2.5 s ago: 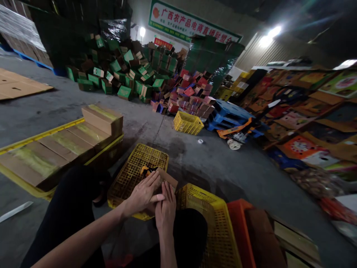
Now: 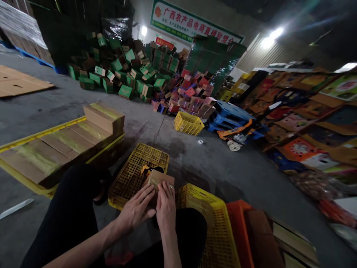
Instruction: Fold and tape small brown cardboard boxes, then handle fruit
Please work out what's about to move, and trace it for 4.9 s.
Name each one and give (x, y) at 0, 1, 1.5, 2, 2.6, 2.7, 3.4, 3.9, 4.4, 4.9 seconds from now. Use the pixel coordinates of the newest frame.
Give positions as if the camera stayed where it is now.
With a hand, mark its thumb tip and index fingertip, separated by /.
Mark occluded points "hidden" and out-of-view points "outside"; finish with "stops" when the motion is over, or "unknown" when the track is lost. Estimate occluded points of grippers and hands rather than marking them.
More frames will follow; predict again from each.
left hand: (153, 211)/(156, 190) (153, 212)/(153, 190) (150, 210)/(153, 192) (151, 210)/(153, 191) (150, 208)/(152, 190) (150, 207)/(153, 190) (152, 195)/(155, 182) (153, 189)/(157, 175) (151, 206)/(156, 190) (147, 206)/(156, 189)
right hand: (160, 193)/(158, 183) (153, 185)/(147, 176) (153, 189)/(146, 184) (153, 187)/(146, 180) (155, 187)/(147, 178) (154, 188)/(147, 180) (161, 195)/(153, 191) (161, 194)/(153, 190) (160, 191)/(154, 186) (154, 197)/(153, 186)

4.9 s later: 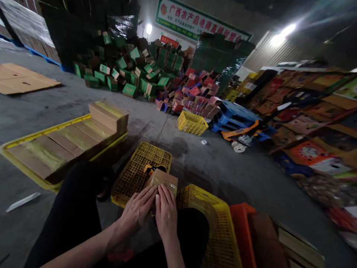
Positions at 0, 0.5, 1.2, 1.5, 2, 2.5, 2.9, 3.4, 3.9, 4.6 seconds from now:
left hand: (151, 206)/(160, 190) (156, 206)/(163, 187) (167, 196)/(172, 184) (169, 200)/(174, 185) (169, 200)/(173, 185) (170, 200)/(174, 185) (171, 197)/(175, 184) (170, 198)/(173, 182) stops
right hand: (157, 197)/(157, 186) (169, 193)/(169, 186) (173, 186)/(177, 179) (174, 186)/(176, 180) (174, 188)/(177, 179) (174, 184)/(176, 177) (178, 184)/(177, 178) (175, 187)/(177, 178) (177, 187)/(176, 178) (174, 196)/(176, 183)

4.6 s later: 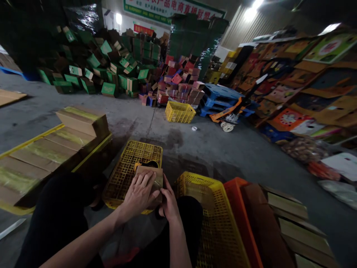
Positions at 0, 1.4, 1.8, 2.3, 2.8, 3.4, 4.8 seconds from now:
left hand: (157, 189)/(157, 174) (156, 190)/(157, 175) (157, 190)/(156, 174) (155, 191)/(158, 177) (154, 191)/(157, 177) (141, 192)/(143, 176) (149, 203)/(151, 184)
right hand: (162, 188)/(163, 174) (161, 175)/(161, 169) (158, 177)/(159, 170) (158, 176)/(160, 171) (159, 174)/(160, 170) (159, 175)/(161, 171) (157, 184)/(162, 172)

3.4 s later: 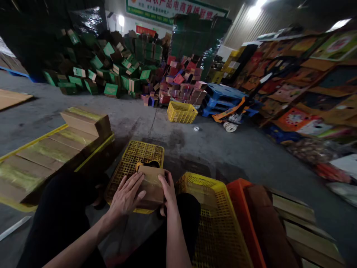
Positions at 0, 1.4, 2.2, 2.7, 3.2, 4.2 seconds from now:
small brown cardboard box: (150, 187) (149, 186) (124, 183) (122, 186) (117, 174) (33, 143)
left hand: (142, 191)/(144, 176) (150, 203)/(152, 184) (109, 183)/(105, 175) (98, 184)/(100, 179) (89, 174)/(92, 166) unknown
right hand: (160, 175)/(162, 171) (158, 183)/(163, 172) (139, 189)/(147, 179) unknown

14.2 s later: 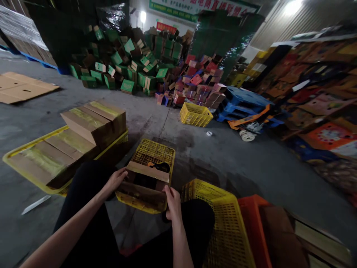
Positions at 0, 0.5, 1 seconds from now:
left hand: (128, 171)/(129, 169) (128, 182)/(129, 167) (130, 173)/(128, 167)
right hand: (167, 185)/(162, 191) (163, 194)/(160, 181) (164, 186)/(161, 183)

